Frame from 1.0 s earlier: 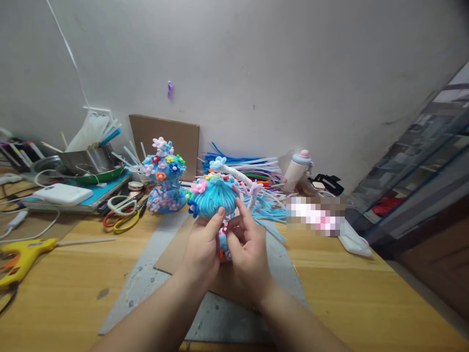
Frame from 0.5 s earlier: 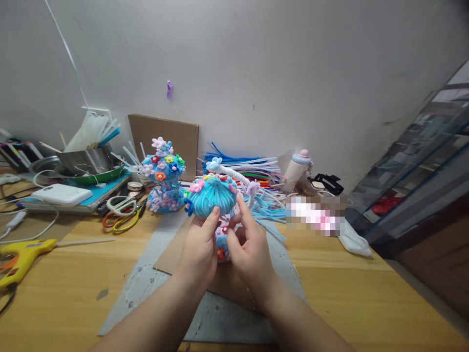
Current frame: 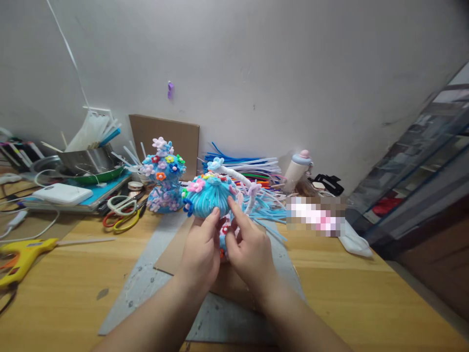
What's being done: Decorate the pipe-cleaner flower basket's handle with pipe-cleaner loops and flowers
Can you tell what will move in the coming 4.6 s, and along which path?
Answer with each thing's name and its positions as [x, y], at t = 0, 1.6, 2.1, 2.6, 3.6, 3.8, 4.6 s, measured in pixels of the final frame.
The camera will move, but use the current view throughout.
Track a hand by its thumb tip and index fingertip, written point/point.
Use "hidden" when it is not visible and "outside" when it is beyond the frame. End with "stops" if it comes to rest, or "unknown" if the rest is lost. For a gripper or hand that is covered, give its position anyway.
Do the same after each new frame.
pipe-cleaner flower basket with white handle: [219, 210] [225, 214] [223, 215] [223, 215] [218, 214] [213, 217] [209, 216]
left hand: [218, 205]/[218, 195] [198, 248]/[193, 241] [189, 223]/[187, 214] [195, 208]/[198, 208] [187, 204]/[189, 201] [187, 206]/[187, 199] [188, 202]/[182, 201]

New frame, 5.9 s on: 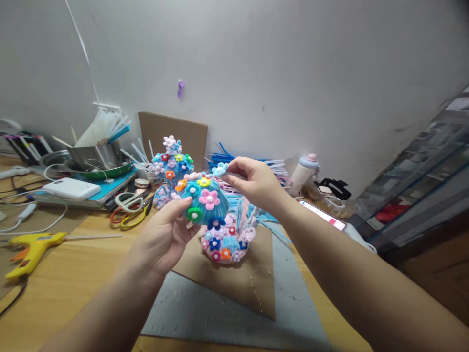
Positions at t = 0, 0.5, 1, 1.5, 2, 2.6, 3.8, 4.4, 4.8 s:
left hand: [192, 200]/[192, 193] [199, 204]/[199, 196] [199, 205]/[199, 202] [200, 204]/[199, 199] [205, 209]/[204, 204] [173, 215]/[172, 215] [220, 177]/[223, 168] [221, 181]/[220, 185] [222, 181]/[216, 187]
right hand: [221, 177]/[224, 178] [219, 177]/[216, 177] [217, 178]/[215, 177] [215, 175]/[225, 178] [216, 176]/[220, 179] [216, 179]/[219, 177] [220, 181]/[218, 177] [230, 183]/[234, 172] [225, 182]/[229, 170]

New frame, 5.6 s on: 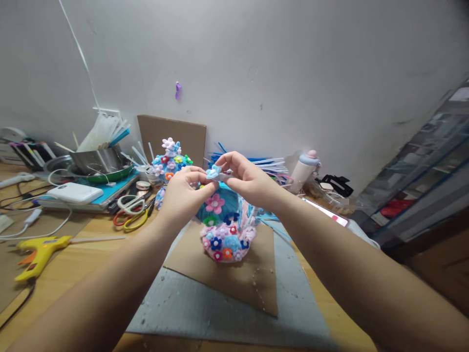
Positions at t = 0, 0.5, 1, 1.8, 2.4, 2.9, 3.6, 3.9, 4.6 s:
pipe-cleaner flower basket with white handle: [224, 216] [224, 218] [224, 219] [223, 217] [224, 217] [228, 215] [235, 215] [233, 215] [226, 216]
left hand: [218, 183]/[214, 188] [217, 183]/[212, 186] [222, 189]/[226, 182] [221, 187]/[222, 183] [221, 181]/[220, 179] [224, 176]/[225, 175] [190, 200]/[191, 200] [208, 216]/[220, 219] [214, 202]/[209, 190]
right hand: [226, 183]/[218, 168] [222, 182]/[218, 165] [224, 185]/[223, 168] [228, 183]/[224, 172] [297, 190]/[294, 188] [265, 217]/[260, 216] [277, 231]/[283, 219] [265, 242]/[265, 225] [227, 238]/[229, 203]

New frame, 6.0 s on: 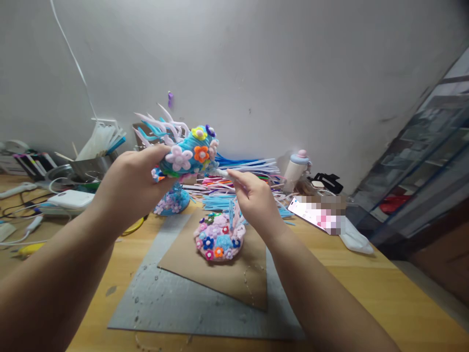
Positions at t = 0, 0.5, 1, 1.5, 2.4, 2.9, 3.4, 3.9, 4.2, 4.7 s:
pipe-cleaner flower basket with white handle: [212, 207] [211, 210] [214, 214] [220, 214] [222, 213] [223, 212] [219, 214] [218, 214] [213, 216] [212, 217]
left hand: [183, 176]/[183, 161] [200, 192]/[191, 177] [205, 205]/[202, 197] [204, 220]/[207, 216] [216, 222]/[220, 219] [209, 225]/[212, 219] [203, 239]/[196, 234] [208, 242]/[201, 238] [207, 242]/[200, 239] [201, 238]/[195, 234]
right hand: [237, 183]/[224, 171] [241, 180]/[229, 169] [247, 179]/[240, 168] [268, 212]/[267, 207] [262, 213]/[262, 208] [265, 212]/[265, 207] [241, 228]/[241, 202] [232, 224]/[237, 193] [224, 227]/[226, 197] [224, 231]/[222, 202]

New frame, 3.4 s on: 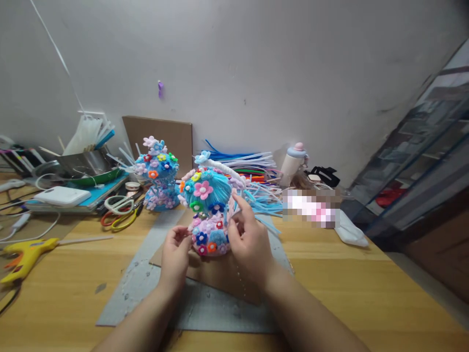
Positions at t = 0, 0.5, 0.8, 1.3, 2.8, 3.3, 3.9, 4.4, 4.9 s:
pipe-cleaner flower basket with white handle: [210, 209] [210, 209] [206, 211] [204, 212] [201, 211] [199, 209] [199, 208] [203, 211] [212, 208]
left hand: [195, 235]/[187, 230] [199, 238]/[193, 234] [199, 238]/[192, 235] [192, 233]/[186, 230] [185, 199]/[181, 192] unknown
right hand: [232, 223]/[232, 196] [223, 219]/[229, 187] [215, 222]/[218, 191] [215, 226]/[213, 196] unknown

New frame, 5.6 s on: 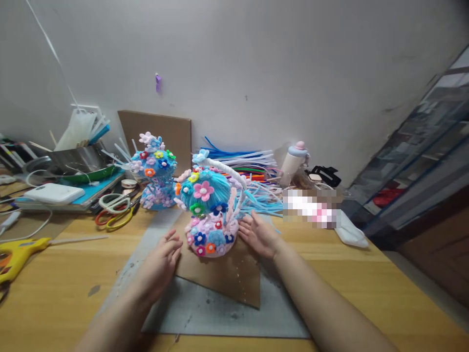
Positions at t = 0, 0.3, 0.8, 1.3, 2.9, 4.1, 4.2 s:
pipe-cleaner flower basket with white handle: [210, 209] [210, 209] [202, 213] [202, 215] [203, 206] stops
left hand: [183, 241]/[178, 230] [190, 244]/[176, 223] [189, 234]/[180, 209] [164, 210]/[156, 190] [182, 189]/[191, 187] [196, 201]/[197, 189] [196, 202]/[198, 190]
right hand: [250, 210]/[237, 217] [244, 214]/[231, 218] [239, 232]/[226, 231] [255, 237]/[249, 235] [200, 195]/[211, 155] [198, 198]/[205, 162] [199, 196]/[208, 161]

